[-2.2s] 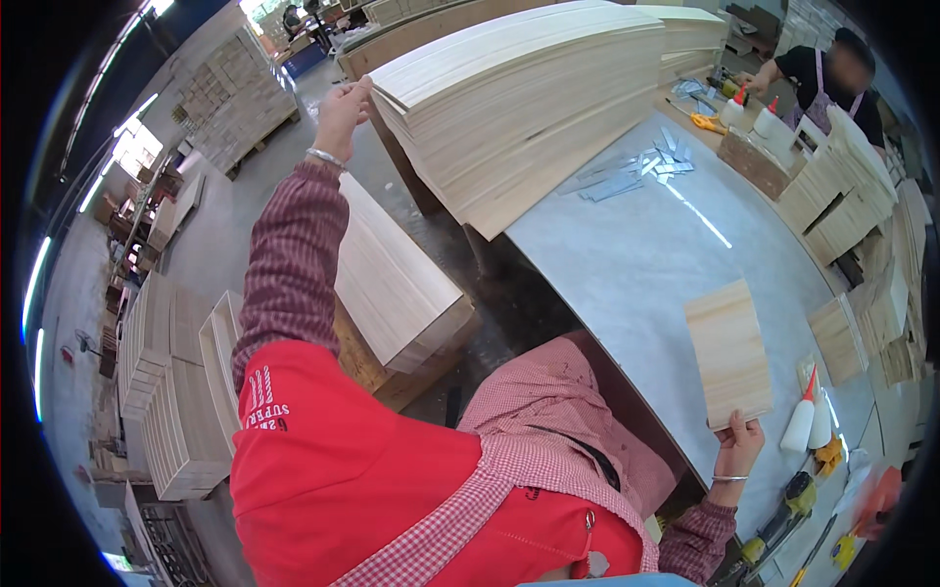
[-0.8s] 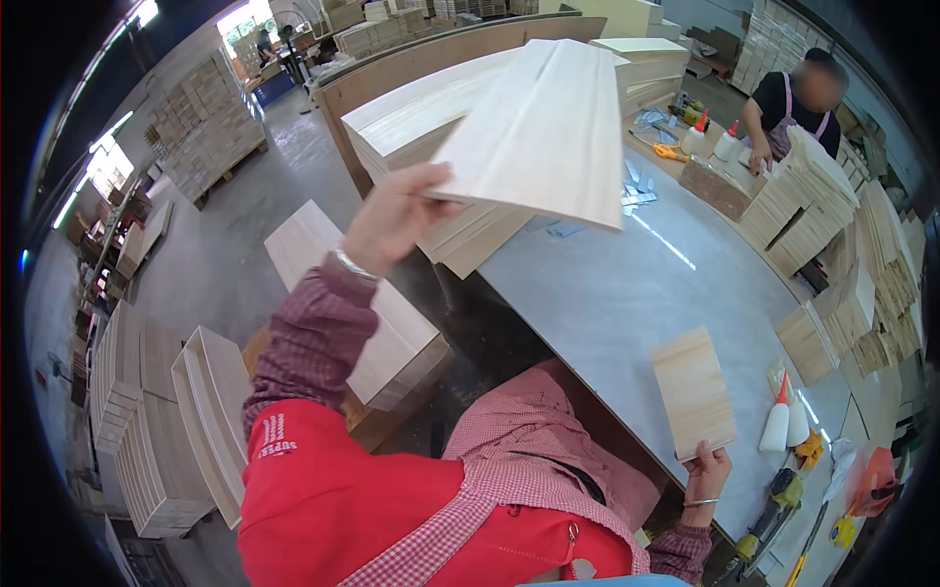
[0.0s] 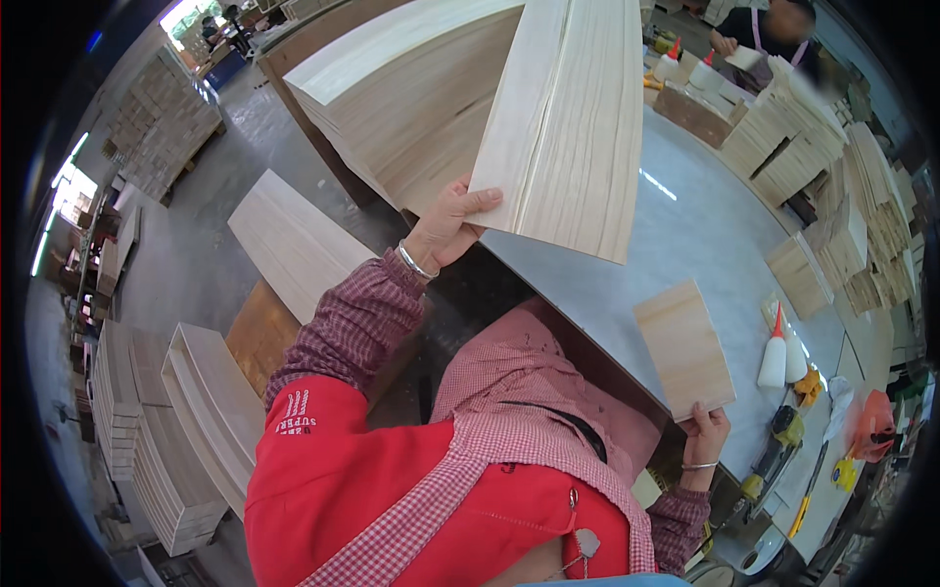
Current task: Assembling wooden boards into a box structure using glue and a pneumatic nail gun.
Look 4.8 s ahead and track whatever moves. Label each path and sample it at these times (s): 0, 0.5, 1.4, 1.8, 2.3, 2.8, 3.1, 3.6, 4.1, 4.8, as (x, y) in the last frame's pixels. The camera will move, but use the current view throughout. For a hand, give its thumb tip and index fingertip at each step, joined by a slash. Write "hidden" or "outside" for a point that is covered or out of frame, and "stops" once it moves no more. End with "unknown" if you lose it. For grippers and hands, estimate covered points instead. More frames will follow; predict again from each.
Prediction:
long wooden board: (566, 110) (612, 153) (680, 209) (671, 225) (672, 236) (673, 241) (675, 240) (671, 242) (664, 199) (692, 211)
small wooden panel: (684, 349) (683, 368) (638, 341) (631, 317) (632, 306) (637, 304) (637, 303) (633, 302) (648, 304) (646, 307)
left hand: (495, 198)/(501, 180) (529, 225)/(539, 203) (623, 229)/(627, 219) (621, 234)/(625, 228) (622, 237)/(627, 229) (619, 234)/(623, 226) (619, 235)/(622, 226) (616, 239)/(618, 228) (578, 219)/(586, 205) (572, 245)/(588, 225)
right hand: (701, 404)/(699, 399) (698, 426)/(697, 418) (668, 385)/(668, 381) (665, 348)/(669, 338) (669, 336)/(671, 329) (675, 335)/(675, 328) (673, 335)/(674, 328) (671, 335)/(672, 326) (687, 328)/(706, 302) (683, 318)/(691, 301)

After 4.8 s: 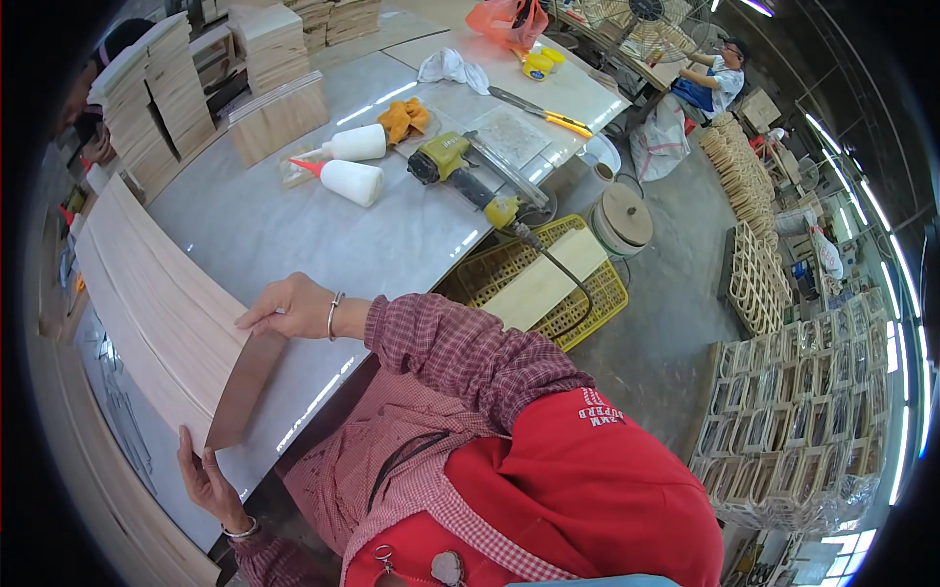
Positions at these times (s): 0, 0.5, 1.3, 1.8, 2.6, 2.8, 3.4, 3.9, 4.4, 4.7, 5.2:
long wooden board: (154, 308) (154, 312) (153, 306) (153, 309) (174, 319) (184, 346) (192, 354) (194, 356) (197, 353) (193, 360) (188, 349)
left hand: (204, 451)/(183, 429) (204, 456)/(186, 435) (200, 458)/(185, 438) (204, 458)/(188, 441) (216, 454)/(202, 442) stops
right hand: (263, 331)/(242, 324) (264, 336)/(244, 329) (263, 335)/(244, 328) (267, 336)/(246, 329) (294, 312)/(283, 296) (287, 317)/(280, 307) (283, 314)/(279, 303) (286, 312)/(281, 302) (284, 312)/(273, 297) (277, 319)/(259, 307) (275, 313)/(256, 307)

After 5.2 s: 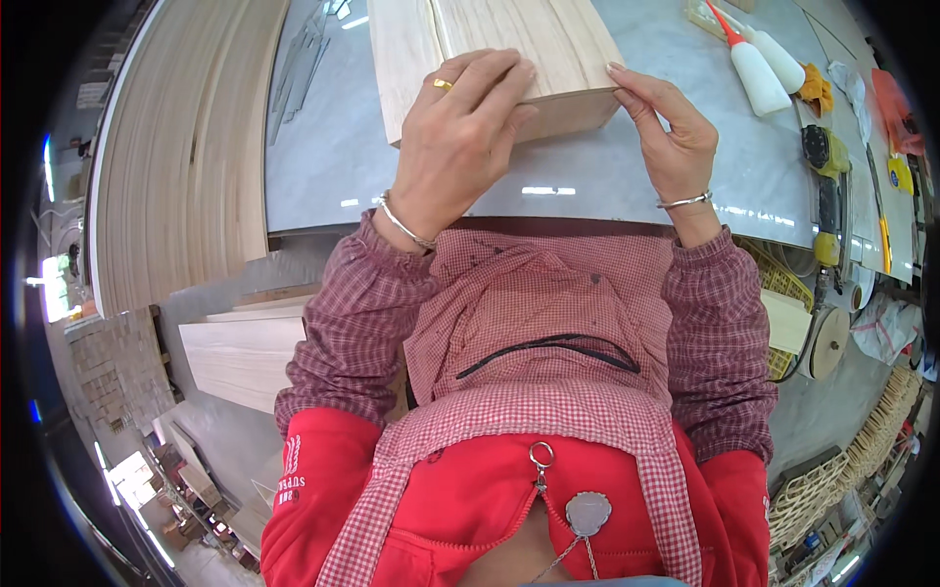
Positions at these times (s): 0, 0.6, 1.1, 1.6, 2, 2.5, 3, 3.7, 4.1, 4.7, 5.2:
long wooden board: (485, 26) (488, 21) (497, 13) (504, 4) (503, 12) (477, 27) (484, 26) (479, 1) (466, 18) (492, 36) (482, 46)
small wooden panel: (536, 117) (537, 113) (539, 114) (540, 114) (536, 111) (538, 108) (554, 110) (544, 111) (522, 142) (536, 138) (529, 137)
yellow pneumatic nail gun: (827, 191) (827, 191) (827, 191) (827, 191) (826, 175) (842, 204) (754, 165) (818, 208) (857, 219) (849, 247) (849, 247)
left hand: (517, 101)/(533, 69) (509, 100)/(531, 70) (501, 101)/(530, 68) (497, 103)/(526, 71) (497, 102)/(527, 69) (504, 91)/(527, 62) (523, 89)/(539, 61) (494, 101)/(516, 67) (474, 130)/(502, 95) (489, 118)/(522, 84) (488, 115)/(518, 81)
right hand: (623, 91)/(613, 67) (622, 94)/(620, 64) (625, 108)/(624, 83) (645, 112)/(648, 82) (815, 189)/(840, 175) (831, 197)/(834, 203) (738, 146)/(744, 173) (804, 217)/(819, 203) (844, 219)/(869, 208) (677, 145)/(669, 87) (631, 114)/(614, 85)

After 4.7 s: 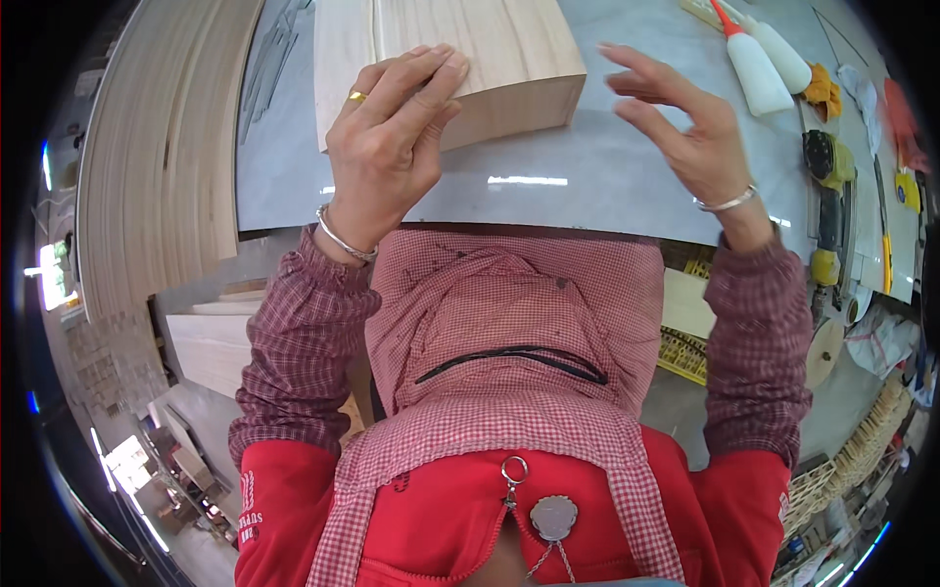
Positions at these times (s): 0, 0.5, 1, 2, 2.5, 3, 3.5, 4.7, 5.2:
long wooden board: (438, 26) (431, 37) (426, 39) (406, 43) (418, 42) (419, 40) (420, 38) (423, 25) (391, 41)
small wooden panel: (485, 116) (478, 116) (479, 119) (480, 120) (496, 118) (501, 118) (506, 117) (476, 122) (429, 126)
yellow pneumatic nail gun: (828, 203) (828, 203) (828, 203) (856, 212) (579, 128) (537, 99) (485, 97) (373, 160) (528, 102)
right hand: (626, 110)/(610, 55) (577, 86)/(554, 59) (581, 87)/(565, 54) (846, 228)/(847, 215) (744, 161)/(765, 187) (723, 147)/(740, 165) (694, 155)/(709, 159) (642, 171)/(663, 175) (718, 170)/(736, 175)

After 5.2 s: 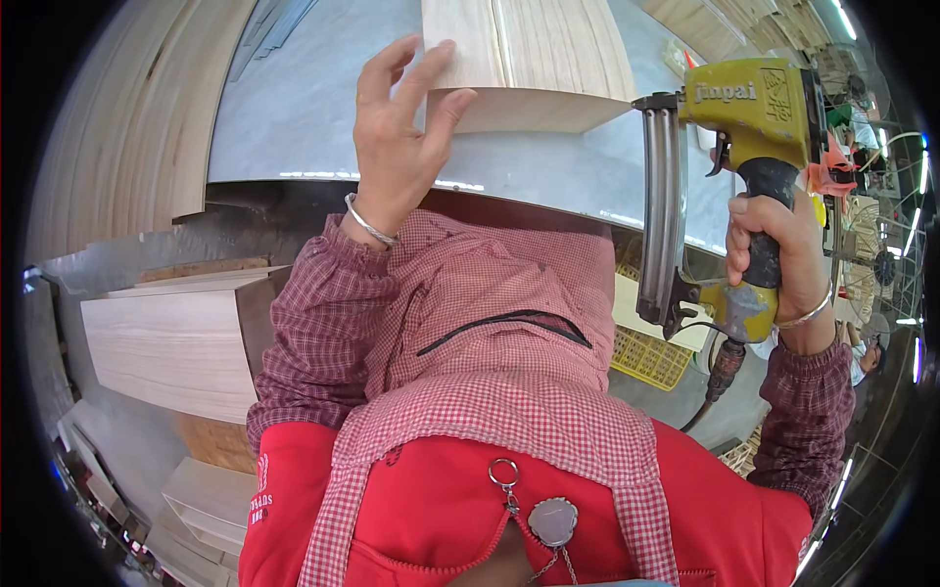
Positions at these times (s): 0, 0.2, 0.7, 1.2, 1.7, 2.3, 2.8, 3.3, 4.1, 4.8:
long wooden board: (521, 29) (519, 29) (560, 39) (565, 39) (566, 42) (563, 34) (578, 6) (575, 2) (575, 2) outside
small wooden panel: (526, 112) (520, 105) (551, 115) (549, 116) (553, 119) (554, 123) (555, 123) (550, 124) (550, 124) (518, 138)
yellow pneumatic nail gun: (749, 183) (745, 181) (747, 184) (739, 180) (733, 177) (725, 177) (723, 166) (714, 157) (762, 215) (746, 212)
left hand: (470, 94)/(465, 54) (455, 91)/(444, 52) (493, 96)/(494, 66) (492, 92)/(485, 67) (490, 96)/(504, 81) (491, 100)/(507, 82) (502, 112)/(537, 77) (473, 130)/(513, 74) (409, 63)/(412, 43) outside
right hand: (737, 206)/(740, 209) (740, 210)/(742, 212) (731, 212)/(733, 219) (726, 212)/(726, 220) (721, 211)/(724, 217) (713, 221)/(712, 220) (712, 225)/(715, 223) (705, 218)/(703, 207) (747, 235)/(754, 221) (730, 221)/(752, 213)

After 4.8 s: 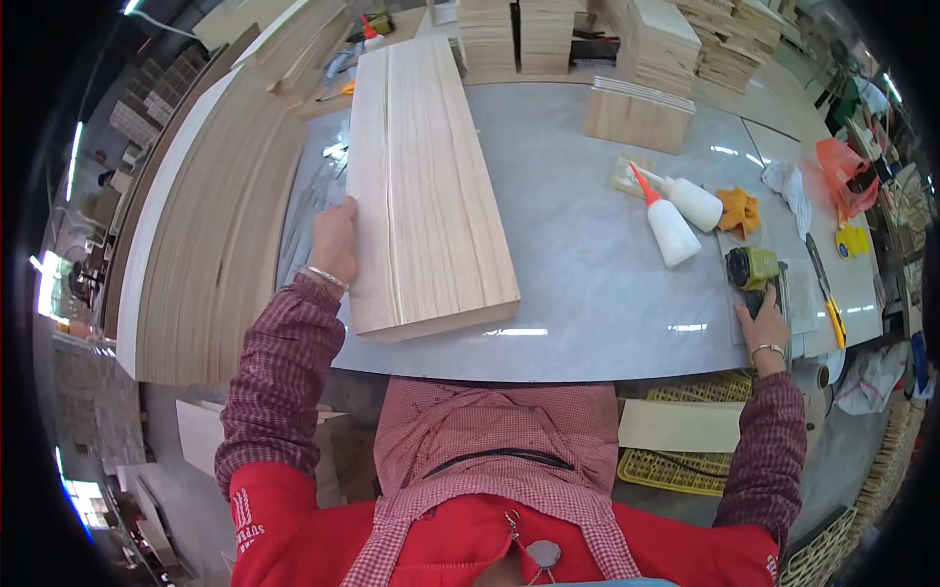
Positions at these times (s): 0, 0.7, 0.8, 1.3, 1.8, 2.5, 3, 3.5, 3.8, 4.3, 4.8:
long wooden board: (419, 176) (404, 332) (419, 366) (467, 225) (448, 205) (442, 188) (442, 188) (442, 188) (442, 188) (462, 217) (460, 214)
small wooden panel: (441, 323) (152, 339) (193, 235) hidden hidden hidden hidden hidden hidden hidden hidden
yellow pneumatic nail gun: (758, 291) (737, 315) (730, 322) stops
small wooden panel: (637, 120) (637, 120) (637, 120) (637, 120) (637, 120) (639, 122) (640, 121) (665, 154) (669, 211) (678, 304) (563, 346)
left hand: (340, 203)/(351, 209) (290, 285)/(290, 273) (334, 273)/(332, 260) (409, 177)/(411, 147) (486, 183)/(482, 157) (597, 128)/(579, 111) (608, 130)/(593, 111) (565, 196)/(558, 133) (415, 275)/(393, 238) (409, 298)/(404, 280) (369, 263)/(375, 251)
right hand: (744, 308)/(770, 286) (651, 295)/(652, 219) (658, 317)/(662, 264) (563, 239)/(574, 265) (512, 229)/(516, 245) (678, 145)/(687, 138) (682, 142)/(692, 135) (749, 192)/(755, 166) (734, 263)/(735, 253) (734, 343)/(733, 342) (632, 341)/(629, 330)

